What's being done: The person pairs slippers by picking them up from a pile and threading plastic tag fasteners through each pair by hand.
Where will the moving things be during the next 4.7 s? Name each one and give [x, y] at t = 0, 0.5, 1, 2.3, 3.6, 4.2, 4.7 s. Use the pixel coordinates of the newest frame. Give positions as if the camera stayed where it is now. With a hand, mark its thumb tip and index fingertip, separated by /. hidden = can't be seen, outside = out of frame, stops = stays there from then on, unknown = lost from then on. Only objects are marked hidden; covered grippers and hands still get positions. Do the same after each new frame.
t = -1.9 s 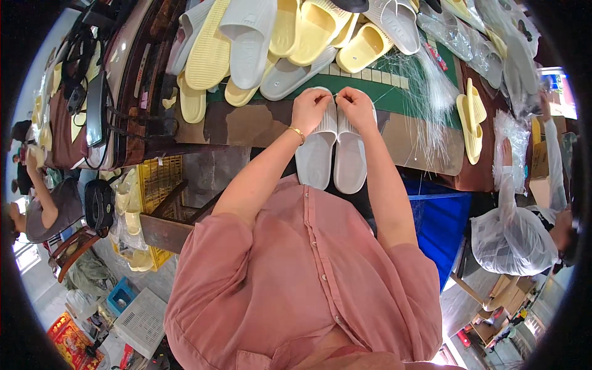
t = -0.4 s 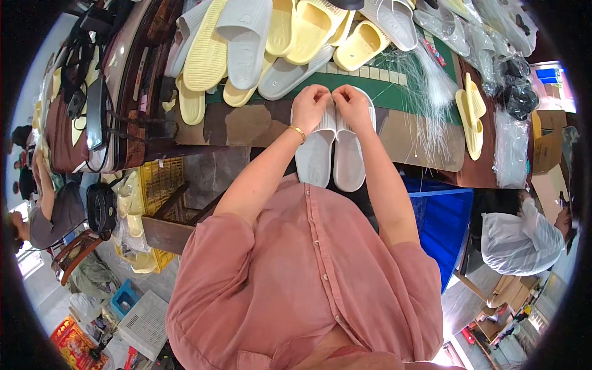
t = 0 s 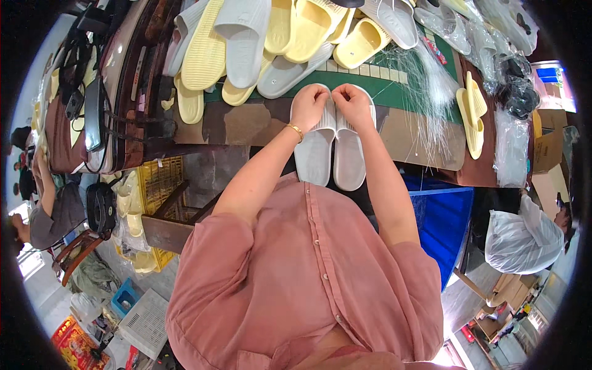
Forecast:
left hand: [325, 95]/[324, 94] [326, 94]/[325, 94] [325, 95]/[323, 95] [325, 95]/[325, 95] [331, 96]/[329, 97] [329, 124]/[324, 118] [338, 137]/[324, 143]
right hand: [334, 94]/[335, 93] [334, 94]/[334, 93] [333, 94]/[334, 93] [332, 96]/[333, 95] [335, 93]/[335, 94] [363, 82]/[360, 75] [383, 108]/[382, 103]

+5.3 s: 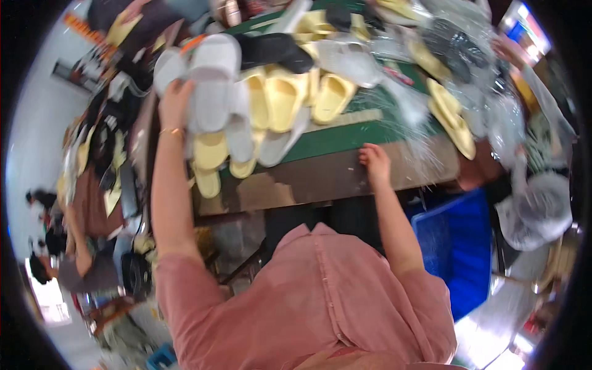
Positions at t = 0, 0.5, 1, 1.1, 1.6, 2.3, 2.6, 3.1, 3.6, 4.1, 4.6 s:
grey slipper: [172, 79] [190, 95] [186, 102] stops
grey slipper: [213, 81] [212, 85] [209, 93] stops
yellow slipper: [445, 102] [445, 102] [444, 107] [433, 108] [336, 162] [302, 169] [311, 178] stops
yellow slipper: [456, 130] [456, 130] [459, 135] [458, 125] [346, 207] [381, 198] [351, 166] [348, 164] [346, 166] [346, 173] [346, 173]
left hand: [193, 84]/[182, 83] [218, 119]/[208, 108] [262, 177]/[259, 166] [265, 180]/[264, 171] [303, 169]/[317, 168] [284, 158]/[309, 155] [297, 167]/[311, 167] [309, 181]/[294, 167] [318, 231]/[336, 217] [319, 283]/[350, 268] [351, 286]/[396, 267]
right hand: [368, 149]/[365, 144] [446, 133]/[451, 129] [446, 113]/[450, 113] [441, 117]/[447, 118] [367, 188]/[368, 186] [399, 183]/[387, 189] [369, 182]/[361, 172] [337, 186]/[335, 171] [361, 183]/[367, 165] [359, 188]/[364, 171] [359, 188]/[365, 170]

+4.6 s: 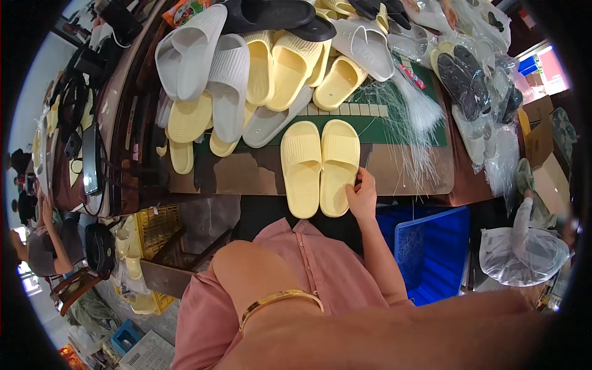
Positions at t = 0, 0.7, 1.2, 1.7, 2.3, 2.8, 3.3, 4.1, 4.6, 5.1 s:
clear plastic tag fastener: hidden hidden hidden hidden hidden [373, 196] [362, 189] [352, 211] [275, 171] [277, 170]
left hand: [389, 357]/[445, 342] outside/[460, 360] outside/[469, 364] outside outside [364, 204]/[368, 194] [358, 178]/[365, 173] [341, 209]/[345, 209] [293, 184]/[299, 184] [288, 184]/[293, 183]
right hand: [350, 186]/[359, 168] [351, 185]/[361, 168] [349, 186]/[360, 169] [359, 178]/[363, 168] [399, 173]/[403, 176] [386, 178]/[385, 182] [364, 179]/[367, 185] [380, 140]/[385, 122] [391, 148]/[391, 135] [334, 213]/[336, 211]

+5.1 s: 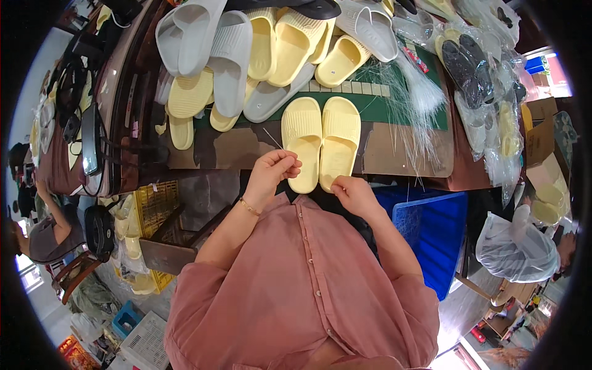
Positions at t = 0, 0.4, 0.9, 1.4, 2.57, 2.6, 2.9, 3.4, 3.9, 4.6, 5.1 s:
clear plastic tag fastener: [278, 143] [272, 143] [272, 143] [288, 162] hidden hidden hidden hidden hidden hidden hidden
clear plastic tag fastener: hidden [318, 196] [313, 197] [314, 199] [325, 139] [326, 139] [350, 132] [349, 140] [354, 127] [347, 114] [339, 112]
left hand: [289, 157]/[294, 157] [283, 154]/[288, 153] [280, 153]/[285, 152] [289, 163]/[291, 159] [286, 121]/[283, 115] [287, 118]/[283, 112] [296, 105]/[288, 99] [330, 166]/[324, 163] [340, 141]/[336, 144] [342, 135]/[346, 138] [341, 134]/[345, 140]
right hand: [334, 188]/[335, 186] [327, 201]/[328, 200] [319, 204]/[320, 204] [328, 192]/[330, 192] [338, 151]/[339, 144] [339, 151]/[339, 144] [360, 135]/[359, 129] [366, 138]/[365, 136] [367, 122]/[366, 118] [355, 113]/[354, 109] [344, 104]/[347, 106]

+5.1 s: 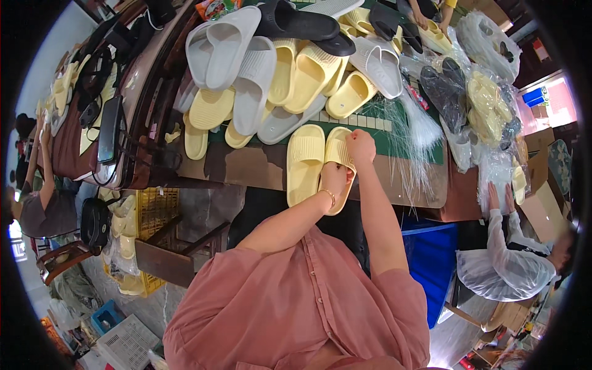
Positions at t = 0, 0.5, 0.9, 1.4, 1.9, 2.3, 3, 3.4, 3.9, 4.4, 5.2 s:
clear plastic tag fastener: [344, 143] [326, 155] [328, 130] [329, 131] [328, 133] stops
left hand: [344, 164]/[348, 170] [302, 129]/[295, 131] [317, 129]/[315, 127] [322, 134]/[322, 131] [322, 135]/[322, 132] unknown
right hand: [349, 136]/[352, 138] [351, 135]/[353, 137] [341, 130]/[342, 129] [334, 133]/[336, 130] [333, 134]/[334, 133] [333, 134]/[334, 132] [332, 135]/[333, 133] stops

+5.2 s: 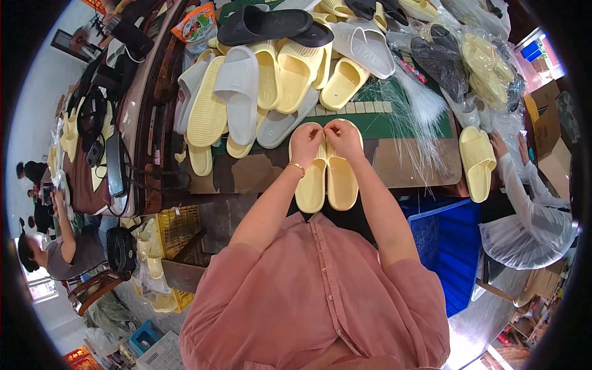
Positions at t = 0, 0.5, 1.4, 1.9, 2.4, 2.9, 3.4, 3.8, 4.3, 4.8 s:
yellow slipper: [311, 167] [311, 167] [312, 170] [303, 167] [211, 112] [196, 60] stops
yellow slipper: [342, 166] [342, 166] [341, 166] [337, 174] [284, 134] hidden hidden hidden hidden hidden
yellow slipper: [477, 164] [477, 164] [477, 164] [477, 164] [477, 164] [473, 159] [468, 164] [465, 170] [478, 142] [318, 156]
left hand: [321, 131]/[320, 129] [321, 132]/[320, 131] [317, 131]/[314, 122] [326, 170]/[318, 173] [249, 124]/[243, 123] [227, 93]/[217, 79] [231, 140]/[228, 128] [244, 143]/[243, 134] [292, 163]/[291, 145] [316, 176]/[310, 155]
right hand: [328, 130]/[328, 127] [328, 130]/[329, 128] [339, 121]/[337, 120] [349, 126]/[345, 125] [425, 147]/[421, 145] [476, 174]/[484, 175] [471, 172]/[478, 173] [472, 179]/[474, 181] [475, 161]/[475, 149] [345, 175]/[346, 162]

